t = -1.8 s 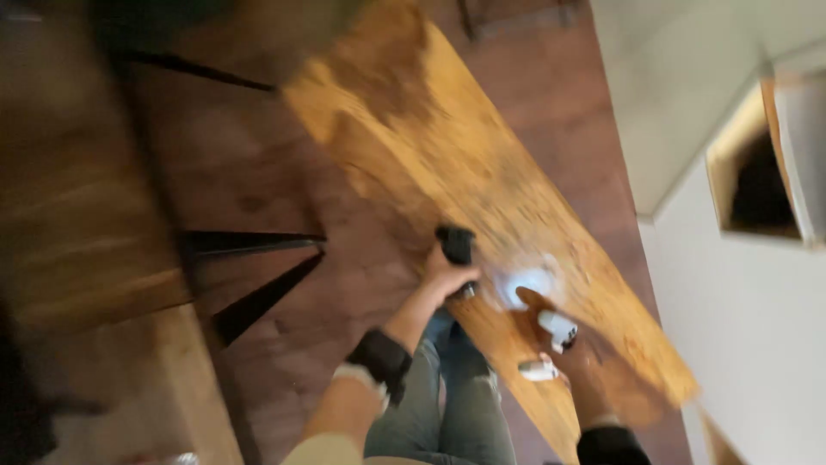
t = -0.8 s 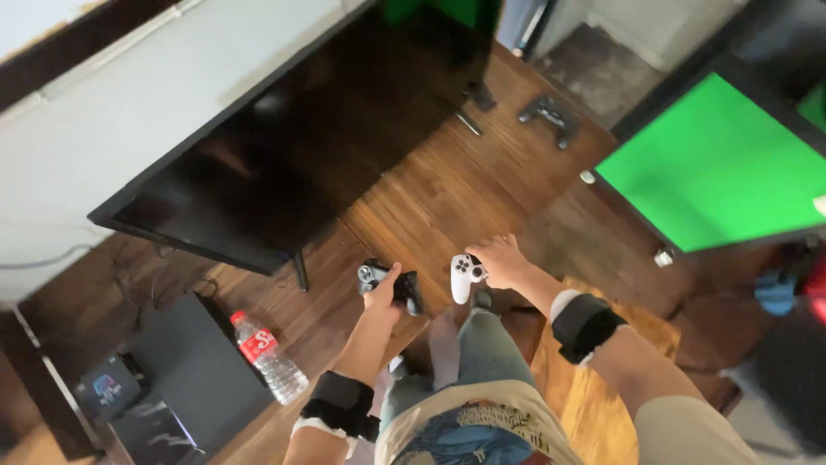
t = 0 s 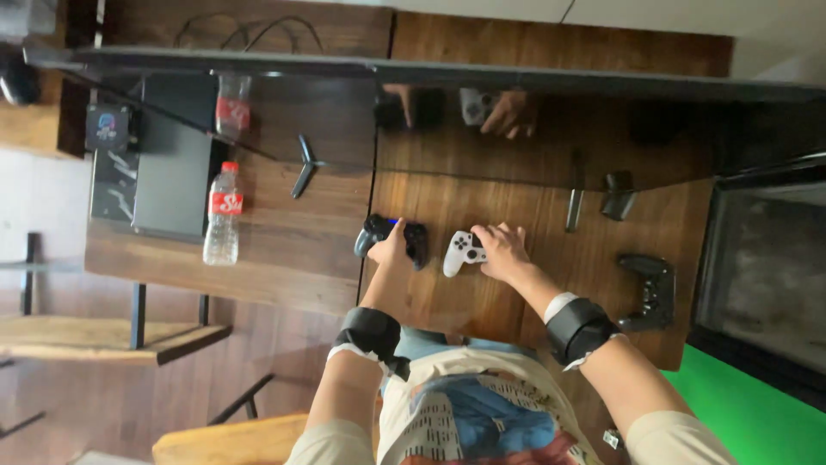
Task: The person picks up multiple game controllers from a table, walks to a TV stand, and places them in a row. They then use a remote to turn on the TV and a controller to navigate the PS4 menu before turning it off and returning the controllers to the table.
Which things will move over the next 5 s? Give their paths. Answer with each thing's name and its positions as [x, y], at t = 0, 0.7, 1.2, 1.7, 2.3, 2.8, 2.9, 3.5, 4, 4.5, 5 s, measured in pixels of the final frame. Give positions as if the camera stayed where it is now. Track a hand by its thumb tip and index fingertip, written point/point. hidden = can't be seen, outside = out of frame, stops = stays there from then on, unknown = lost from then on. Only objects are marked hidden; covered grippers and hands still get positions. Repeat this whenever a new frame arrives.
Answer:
black game controller with blue light: [392, 239] [395, 238] [390, 246] [298, 273] [35, 273] [8, 161] outside [3, 110] outside stops
white game controller: [469, 251] [464, 240] [450, 242] [380, 252] [310, 242] [303, 242] [325, 244] stops
left hand: [402, 219]/[382, 243] [402, 223]/[397, 233] [421, 231]/[386, 244] [283, 253]/[293, 261] [39, 257]/[44, 255] outside/[3, 155] outside outside/[14, 115] outside [27, 146]/outside [201, 251]/[207, 237]
right hand: [485, 264]/[474, 229] [477, 252]/[469, 218] [462, 255]/[455, 223] [394, 258]/[382, 234] [323, 253]/[311, 224] [311, 253]/[309, 215] [327, 260]/[332, 222] [354, 263]/[377, 245] [333, 269]/[353, 253] [311, 287]/[340, 267] [319, 267]/[351, 241]

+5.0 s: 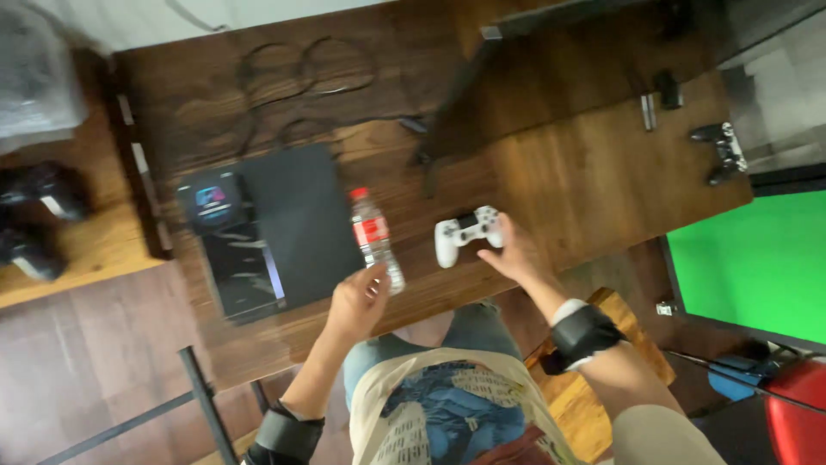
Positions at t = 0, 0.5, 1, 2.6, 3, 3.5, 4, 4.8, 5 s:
white game controller: [469, 232] [517, 213] [538, 172] [549, 155] [549, 155] hidden hidden hidden hidden
black game controller: [723, 151] [723, 151] [723, 151] [652, 137] [639, 171] hidden hidden hidden hidden
clear plastic bottle with red label: [376, 240] [376, 240] [376, 240] [376, 240] [376, 240] [368, 221] [261, 442] outside outside
left hand: [387, 283]/[383, 268] [508, 237]/[486, 209] [527, 192]/[509, 167] [531, 359]/[512, 362] [480, 399]/[462, 401] outside outside outside outside
right hand: [483, 251]/[505, 212] [540, 220]/[548, 200] [655, 169]/[661, 159] [616, 176]/[609, 144] [512, 282]/[485, 267] [356, 248]/[361, 237] unknown

